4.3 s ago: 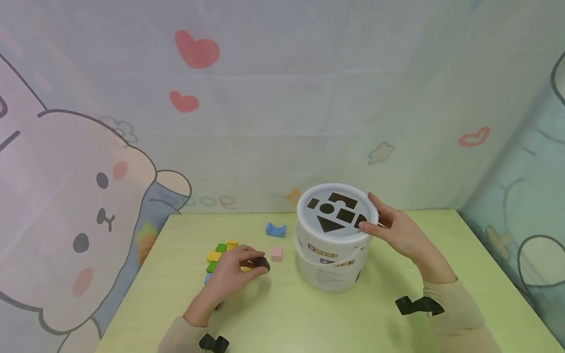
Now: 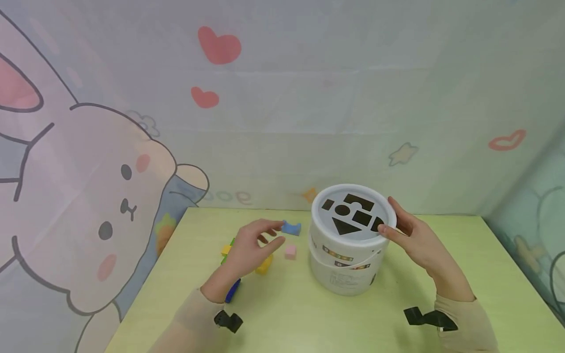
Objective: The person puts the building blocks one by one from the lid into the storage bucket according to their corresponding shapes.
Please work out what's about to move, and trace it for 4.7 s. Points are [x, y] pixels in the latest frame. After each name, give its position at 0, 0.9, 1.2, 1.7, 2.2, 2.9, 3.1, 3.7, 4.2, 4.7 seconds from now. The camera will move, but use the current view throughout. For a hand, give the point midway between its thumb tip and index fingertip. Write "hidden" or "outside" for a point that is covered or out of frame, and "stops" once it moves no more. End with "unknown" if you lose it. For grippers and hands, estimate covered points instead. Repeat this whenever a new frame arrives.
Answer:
dark blue cylinder block: [233, 290] [232, 290] [235, 290] [236, 289] [238, 286] [252, 258] [263, 248] [302, 222] [322, 207] [334, 201]
left hand: [283, 229] [239, 277] [241, 280] [242, 281] [244, 279] [255, 250] [265, 242] [300, 216] [319, 201] [332, 196]

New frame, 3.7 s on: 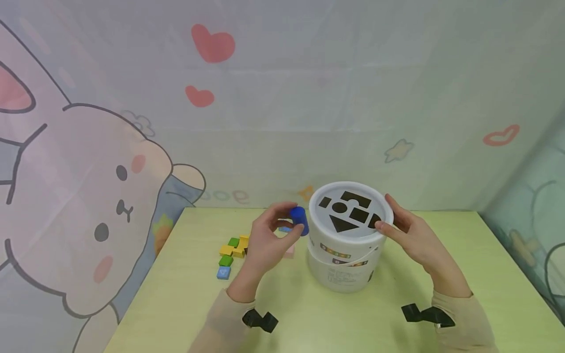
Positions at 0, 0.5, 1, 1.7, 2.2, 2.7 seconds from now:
dark blue cylinder block: [299, 221] [319, 205] [331, 198] [339, 199] hidden hidden
left hand: [298, 215] [316, 199] [329, 194] [336, 197] stops

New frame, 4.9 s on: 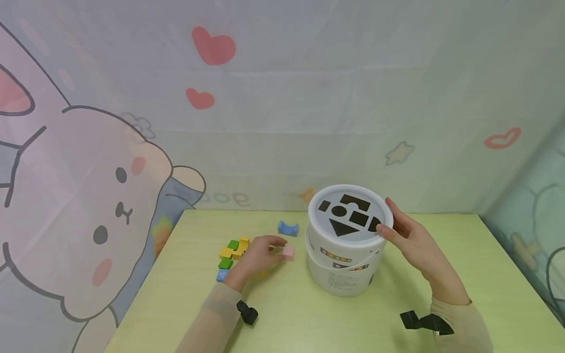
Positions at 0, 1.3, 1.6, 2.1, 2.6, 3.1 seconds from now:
pink cube block: [288, 253] [289, 251] [290, 251] [284, 229] [288, 214] [313, 207]
left hand: [285, 245] [288, 246] [289, 244] [283, 226] [286, 212] [309, 204]

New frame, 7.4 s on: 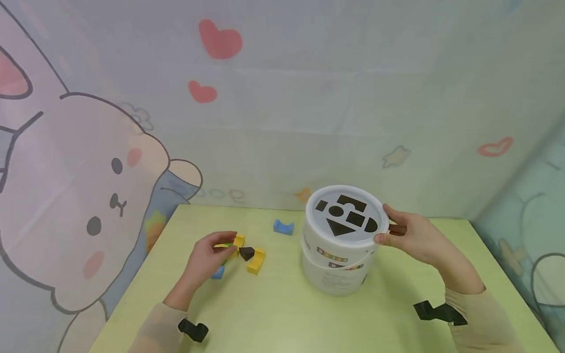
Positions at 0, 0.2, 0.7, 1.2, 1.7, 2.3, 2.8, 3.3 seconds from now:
yellow arch block: [256, 261] [256, 261] [256, 261] [256, 261] [258, 262] [261, 254] [263, 251] [267, 240]
left hand: [238, 237] [239, 244] [252, 248] [264, 244] [263, 247] [260, 243] [263, 240] [264, 233]

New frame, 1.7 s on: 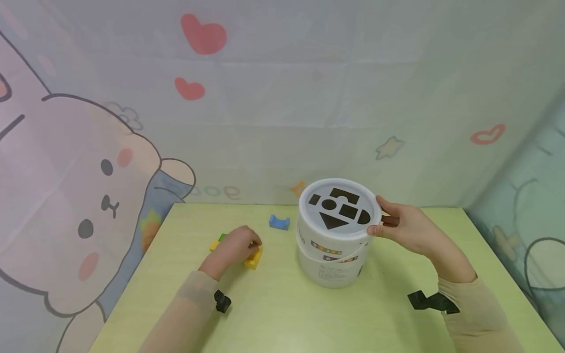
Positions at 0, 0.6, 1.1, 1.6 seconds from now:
yellow arch block: [254, 258] [257, 250] [259, 248] [262, 236]
left hand: [260, 243] [255, 239] [259, 236] [259, 229]

